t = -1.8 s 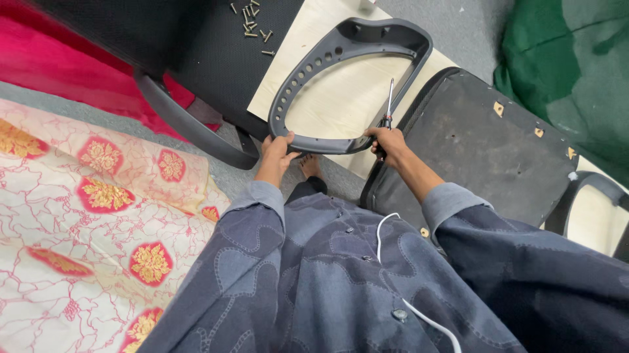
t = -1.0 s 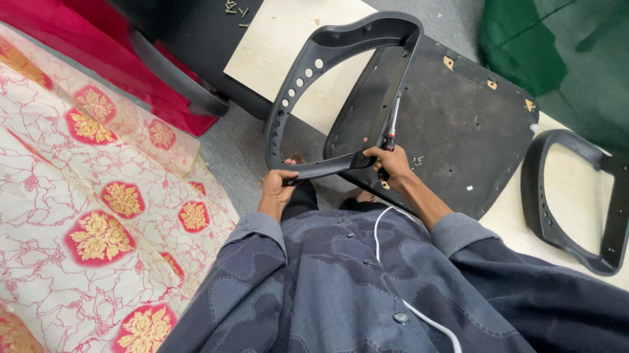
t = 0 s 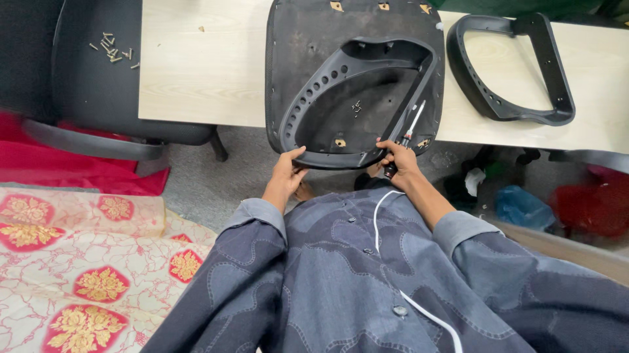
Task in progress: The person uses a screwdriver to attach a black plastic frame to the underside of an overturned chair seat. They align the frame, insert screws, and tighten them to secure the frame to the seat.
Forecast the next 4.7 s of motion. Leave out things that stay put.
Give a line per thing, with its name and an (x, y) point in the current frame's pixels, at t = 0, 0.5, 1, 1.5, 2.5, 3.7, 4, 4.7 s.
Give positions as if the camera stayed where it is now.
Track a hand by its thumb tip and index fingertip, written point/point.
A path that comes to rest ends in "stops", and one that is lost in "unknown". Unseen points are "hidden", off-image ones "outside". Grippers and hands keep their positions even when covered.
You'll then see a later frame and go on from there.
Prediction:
black plastic armrest frame with holes: (332, 78) (339, 69) (326, 71) (331, 65) (335, 62) (335, 67) (336, 64) (337, 70)
screwdriver with red and black handle: (406, 139) (411, 110) (394, 107) (396, 101) (378, 125) (385, 130) (382, 128) (384, 105)
left hand: (301, 149)/(300, 151) (307, 138)/(309, 143) (304, 146)/(307, 154) (330, 145)/(294, 136) (356, 151)/(355, 142) (375, 140)/(370, 140) (375, 137)/(370, 135) (344, 154)/(337, 153)
right hand: (380, 145)/(380, 143) (388, 124)/(396, 129) (387, 122)/(393, 125) (396, 115)/(398, 120) (399, 132)/(393, 130) (400, 132)/(390, 129) (401, 133)/(391, 130) (388, 131)/(404, 128)

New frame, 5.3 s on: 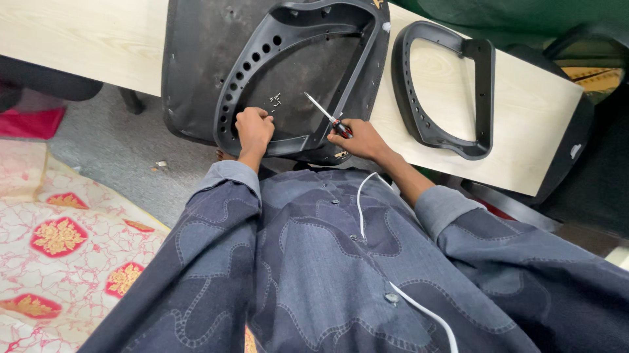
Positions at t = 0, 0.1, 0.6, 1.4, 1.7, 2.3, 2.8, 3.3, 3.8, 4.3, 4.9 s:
screwdriver with red and black handle: (330, 118) (330, 118) (331, 114) (337, 118) (338, 116) (339, 124) (331, 125) (314, 110) (306, 121) (312, 119) (320, 121)
small metal screw: hidden hidden hidden hidden hidden hidden hidden hidden (271, 103) (276, 98) (283, 99)
left hand: (271, 116)/(265, 112) (272, 113)/(265, 107) (267, 122)/(268, 122) (270, 110)/(270, 110) (267, 109)/(266, 111) (284, 118)/(283, 118) (292, 118)/(293, 114) (276, 98)/(278, 94) (262, 97)/(269, 102) (269, 89)/(275, 93) (277, 92)/(283, 97)
right hand: (331, 138)/(335, 136) (331, 138)/(335, 137) (330, 135)/(338, 132) (337, 139)/(342, 137) (338, 137)/(343, 134) (338, 142)/(343, 141) (329, 143)/(334, 141) (316, 128)/(325, 127) (315, 132)/(319, 132) (319, 129)/(322, 131) (322, 131)/(326, 133)

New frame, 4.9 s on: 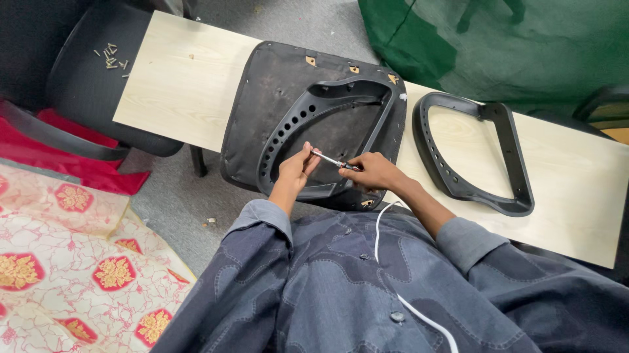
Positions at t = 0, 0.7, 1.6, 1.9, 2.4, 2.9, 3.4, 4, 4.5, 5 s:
screwdriver with red and black handle: (339, 164) (338, 160) (339, 159) (339, 160) (358, 158) (350, 174) (349, 178) (346, 179) (349, 180) (345, 174)
small metal screw: (312, 150) (308, 146) (310, 147) (312, 145) (332, 145) hidden hidden hidden hidden hidden
left hand: (307, 144)/(312, 148) (303, 145)/(309, 145) (305, 145)/(310, 145) (307, 147)/(311, 146) (327, 186)/(322, 170) (325, 195)/(321, 181) (323, 197)/(322, 181) (319, 198)/(322, 181) (321, 196)/(328, 181) (328, 192)/(329, 183)
right hand: (340, 172)/(346, 175) (342, 173)/(347, 161) (344, 168)/(348, 164) (346, 178)/(345, 160) (367, 172)/(372, 160) (361, 178)/(360, 169) (358, 180)/(357, 174) (351, 176)/(360, 178) (361, 186)/(355, 174) (346, 170)/(354, 161)

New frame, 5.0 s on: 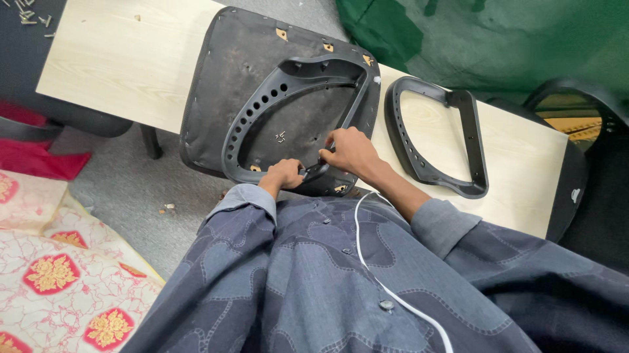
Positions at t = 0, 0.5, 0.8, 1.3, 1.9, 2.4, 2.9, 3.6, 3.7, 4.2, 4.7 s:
left hand: (302, 178)/(303, 169) (304, 174)/(302, 169) (319, 182)/(300, 173) (322, 168)/(299, 172) stops
right hand: (324, 155)/(332, 147) (329, 161)/(322, 155) (317, 158)/(324, 154) (319, 169)/(323, 153) (315, 145)/(330, 157) (319, 158)/(321, 155) (321, 158)/(326, 151) (321, 157)/(327, 163) (322, 162)/(328, 165) (322, 164)/(329, 166) (327, 170)/(318, 166)

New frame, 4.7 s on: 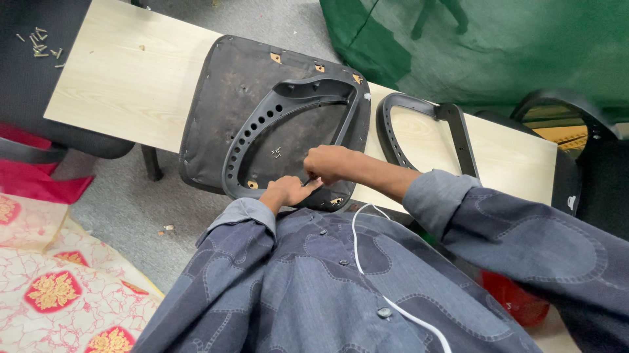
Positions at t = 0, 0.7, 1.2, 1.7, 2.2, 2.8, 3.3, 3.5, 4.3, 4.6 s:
right hand: (325, 182)/(316, 179) (326, 182)/(318, 175) (320, 173)/(325, 177) (324, 168)/(314, 165) (317, 170)/(323, 169) (314, 167)/(320, 169) (317, 166)/(319, 171) (316, 168)/(320, 171) (317, 167)/(324, 169) (319, 171)/(311, 167)

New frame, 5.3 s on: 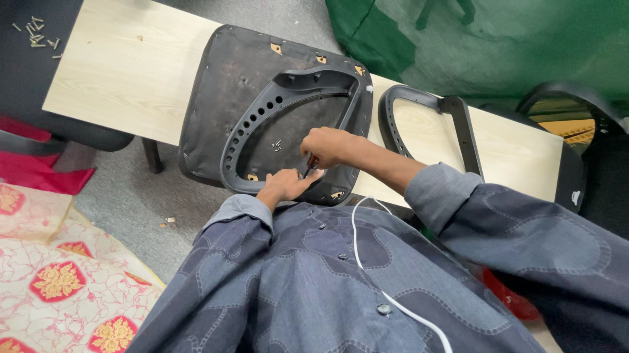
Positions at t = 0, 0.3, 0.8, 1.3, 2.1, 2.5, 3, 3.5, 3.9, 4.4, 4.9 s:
black plastic armrest frame with holes: (270, 108) (271, 108) (270, 108) (271, 108) (272, 106) (276, 107) (284, 105) (288, 104) stops
screwdriver with red and black handle: (311, 163) (309, 163) (309, 162) (309, 169) (308, 171) (314, 177) (322, 172) (319, 178) (325, 180) (325, 179) (318, 182)
left hand: (321, 173)/(296, 182) (321, 174)/(296, 180) (320, 175)/(296, 182) (319, 173)/(297, 180) (319, 177)/(296, 181) (321, 182)/(297, 179) (315, 194)/(307, 174) (296, 194)/(290, 176) stops
right hand: (321, 165)/(310, 158) (315, 164)/(317, 164) (316, 169)/(317, 162) (314, 158)/(320, 164) (320, 175)/(322, 169) (318, 176)/(330, 170) (329, 168)/(338, 172) (334, 175)/(332, 174) (331, 179)/(340, 173) (329, 178)/(339, 171) (332, 189)/(330, 186)

